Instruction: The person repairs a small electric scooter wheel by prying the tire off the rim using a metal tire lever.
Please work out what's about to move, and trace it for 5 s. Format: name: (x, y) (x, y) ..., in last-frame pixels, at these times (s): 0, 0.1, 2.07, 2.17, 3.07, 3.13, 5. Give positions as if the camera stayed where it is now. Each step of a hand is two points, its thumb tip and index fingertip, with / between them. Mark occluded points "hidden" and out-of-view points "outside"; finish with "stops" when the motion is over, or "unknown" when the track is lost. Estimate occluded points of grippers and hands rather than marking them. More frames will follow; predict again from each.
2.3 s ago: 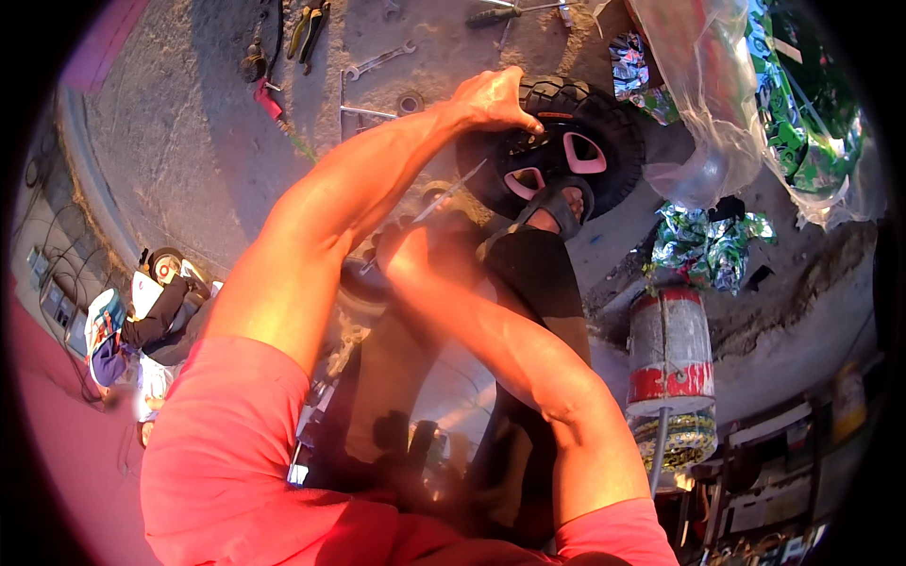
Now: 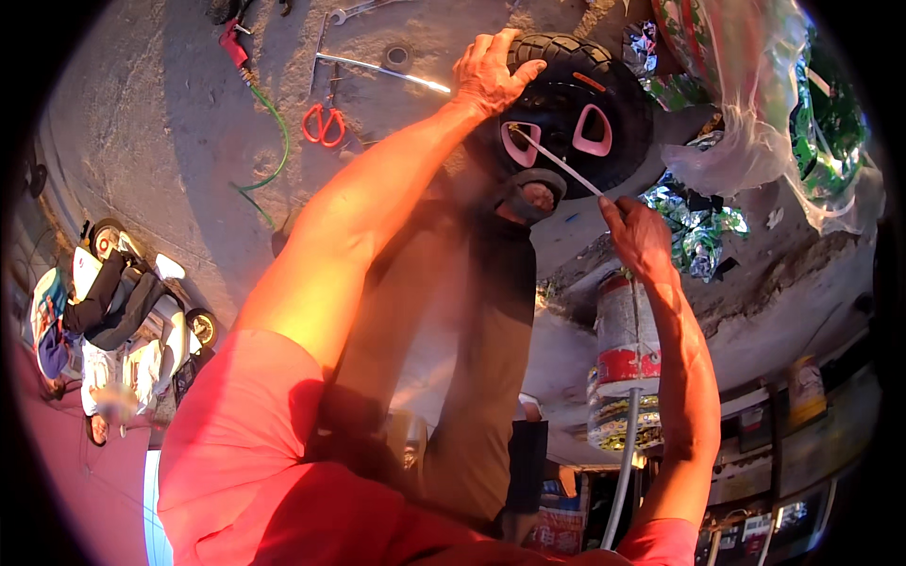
black scooter wheel with tire and pink-accented rim: (566, 122) (568, 121) (568, 115) (549, 109) (554, 115) stops
metal tire lever: (583, 183) (583, 176) (574, 139) (554, 131) (565, 136) (565, 138) (598, 142)
left hand: (545, 67)/(516, 30) (541, 68)/(512, 31) (537, 72)/(514, 33) (532, 70)/(506, 31) (493, 119)/(462, 59) (492, 119)/(460, 61) (534, 152)/(526, 132)
right hand: (604, 205)/(615, 221) (604, 191)/(617, 209) (564, 140)/(588, 145) (558, 138)/(583, 141) (552, 137)/(571, 135) (552, 139)/(571, 135) (600, 146)/(610, 137)

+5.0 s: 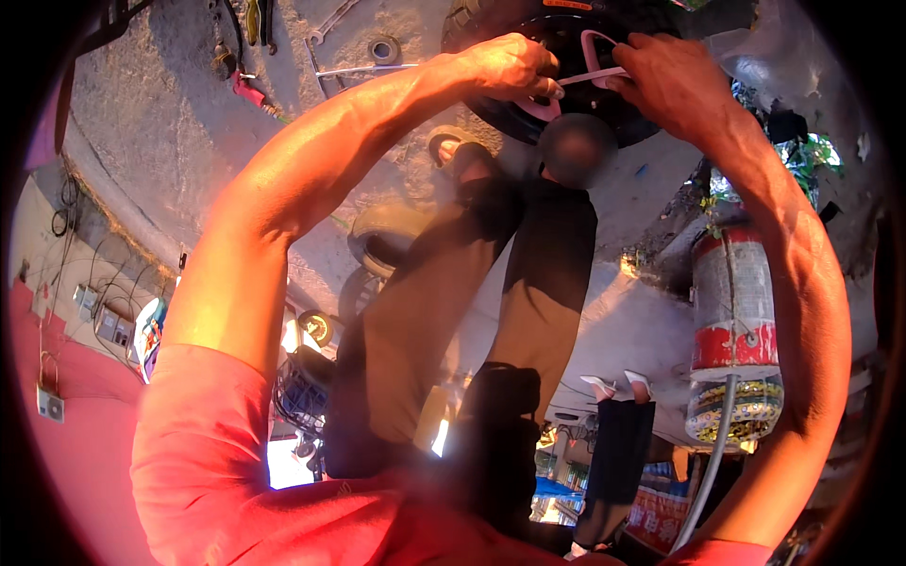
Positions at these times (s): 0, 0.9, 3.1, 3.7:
metal tire lever: (617, 71) (612, 71) (581, 91) (547, 145)
left hand: (554, 103)/(543, 84) (561, 93)/(551, 91) (538, 9)/outside (533, 5)/outside
right hand: (621, 75)/(631, 61) (607, 78)/(620, 55) (584, 112)/(592, 80) (560, 163)/(545, 158)

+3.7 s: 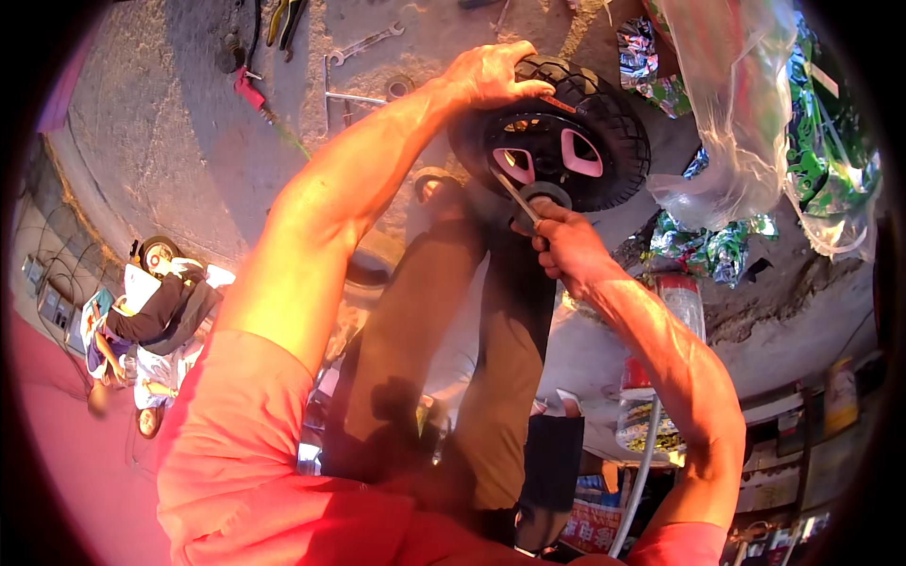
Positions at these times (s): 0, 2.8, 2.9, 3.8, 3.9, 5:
metal tire lever: (529, 211) (568, 183) (573, 172) (571, 158) stops
left hand: (546, 89)/(533, 54) (560, 81)/(536, 55) (560, 80)/(540, 54) (563, 86)/(536, 55) (566, 89)/(538, 57) (520, 97)/(490, 73)
right hand: (538, 227)/(525, 220) (590, 205)/(596, 203) (592, 187)/(609, 185) (579, 167)/(606, 165) (579, 167)/(607, 166) (574, 159)/(603, 157)

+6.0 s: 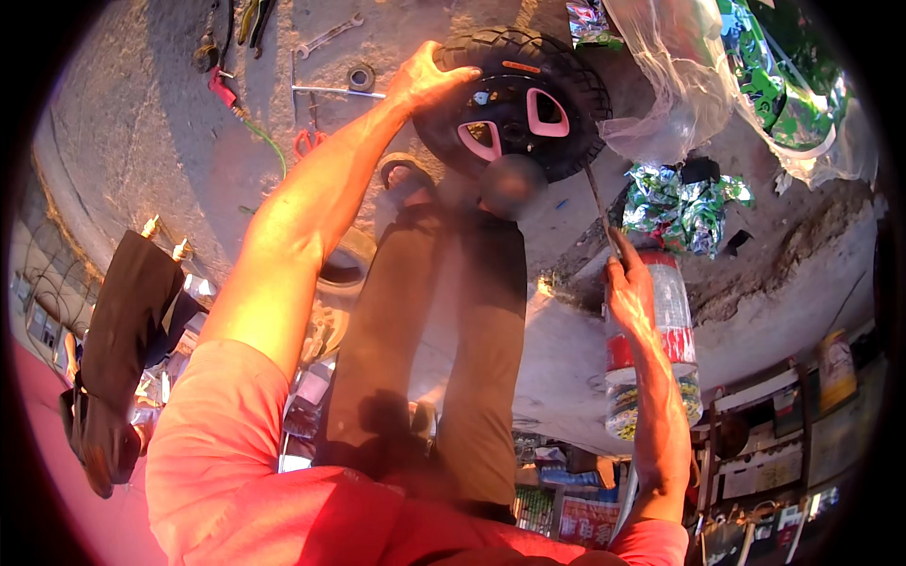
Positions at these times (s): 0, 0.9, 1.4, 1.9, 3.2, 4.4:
black scooter wheel with tire and pink-accented rim: (512, 110) (510, 102) (510, 158) (509, 168) (534, 183) (490, 156)
metal tire lever: (606, 222) (624, 204) (609, 252) (616, 179) (635, 140) (635, 140)
left hand: (478, 75)/(438, 49) (482, 69)/(448, 40) (455, 164)/(440, 155) (460, 168)/(424, 134) (501, 199)/(507, 139) (433, 160)/(418, 105)
right hand: (613, 260)/(617, 232) (630, 219)/(625, 205) (589, 237)/(588, 248) (583, 183)/(598, 194) (564, 209)/(585, 158) (536, 175)/(581, 135)

